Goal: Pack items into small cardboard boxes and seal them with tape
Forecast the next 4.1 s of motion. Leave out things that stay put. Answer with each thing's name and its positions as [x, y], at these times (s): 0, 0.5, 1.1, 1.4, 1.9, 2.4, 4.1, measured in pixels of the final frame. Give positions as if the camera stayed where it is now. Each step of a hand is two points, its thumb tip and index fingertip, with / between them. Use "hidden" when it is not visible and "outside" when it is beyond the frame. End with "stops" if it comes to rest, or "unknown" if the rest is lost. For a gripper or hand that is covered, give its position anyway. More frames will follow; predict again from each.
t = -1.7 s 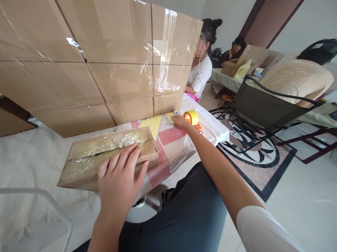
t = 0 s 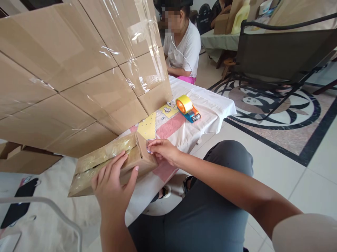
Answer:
small taped cardboard box: [111, 165] [111, 165] [104, 168] [105, 167] [105, 172] [101, 174] [106, 167]
small white sticker: [149, 149] [148, 150] hidden hidden hidden hidden [142, 159]
left hand: [135, 165]/[128, 155] [134, 165]/[126, 155] [130, 166]/[122, 159] [130, 166]/[123, 159] [128, 168]/[123, 162] [123, 170]/[119, 164] [123, 175]/[120, 168]
right hand: [149, 151]/[149, 148] [147, 154]/[146, 152] [149, 162]/[140, 150] [148, 160]/[139, 156] [145, 162]/[138, 162] [149, 172]/[136, 161] [145, 185]/[139, 140]

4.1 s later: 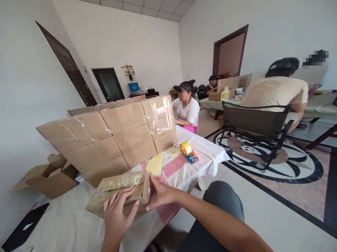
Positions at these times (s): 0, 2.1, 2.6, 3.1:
small taped cardboard box: [120, 194] [184, 127] [184, 131] [184, 131]
green and white drink carton: hidden hidden [62, 172] [76, 171]
right hand: [149, 215]/[149, 173] [176, 135]/[176, 135] [87, 181]/[90, 184] [75, 183]/[78, 171]

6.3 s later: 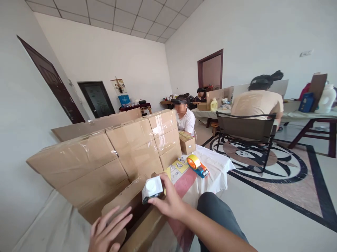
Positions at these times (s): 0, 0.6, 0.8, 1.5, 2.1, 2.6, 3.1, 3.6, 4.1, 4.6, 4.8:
small cardboard box with torn flaps: [134, 218] [132, 229] [136, 230] [136, 236] [129, 229] [142, 221] [139, 217] [140, 214] [142, 222] [142, 219] [142, 218]
green and white drink carton: [153, 190] [142, 206] [132, 207] [136, 236] [148, 218] [148, 218] hidden hidden hidden hidden hidden
left hand: [121, 245]/[129, 221] [110, 240]/[109, 249] [107, 248]/[105, 251] outside outside outside/[116, 227] [112, 243]/[98, 226] [114, 240]/[104, 222] [122, 243]/[127, 227] [131, 239]/[129, 222] [132, 239]/[132, 226]
right hand: [149, 203]/[155, 179] [141, 222]/[142, 198] [133, 224]/[129, 203] [133, 232]/[134, 230] [163, 173]/[162, 172] unknown

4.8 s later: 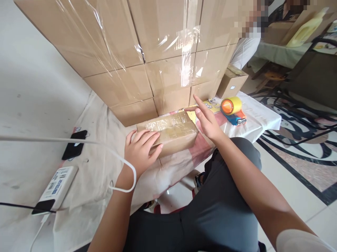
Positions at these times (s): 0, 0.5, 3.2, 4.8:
small cardboard box with torn flaps: [167, 134] [167, 134] [159, 134] [159, 134]
left hand: [160, 143]/[160, 135] [161, 145]/[162, 137] [189, 196]/[187, 195] [189, 192]/[188, 194]
right hand: [195, 110]/[191, 94] [187, 115]/[185, 98] [202, 108]/[202, 104] [207, 103]/[205, 104]

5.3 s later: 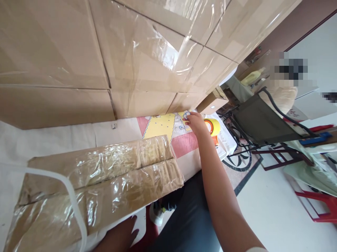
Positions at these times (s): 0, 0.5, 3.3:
right hand: [185, 116]/[185, 114] [192, 117]/[189, 114] [192, 115]/[192, 114]

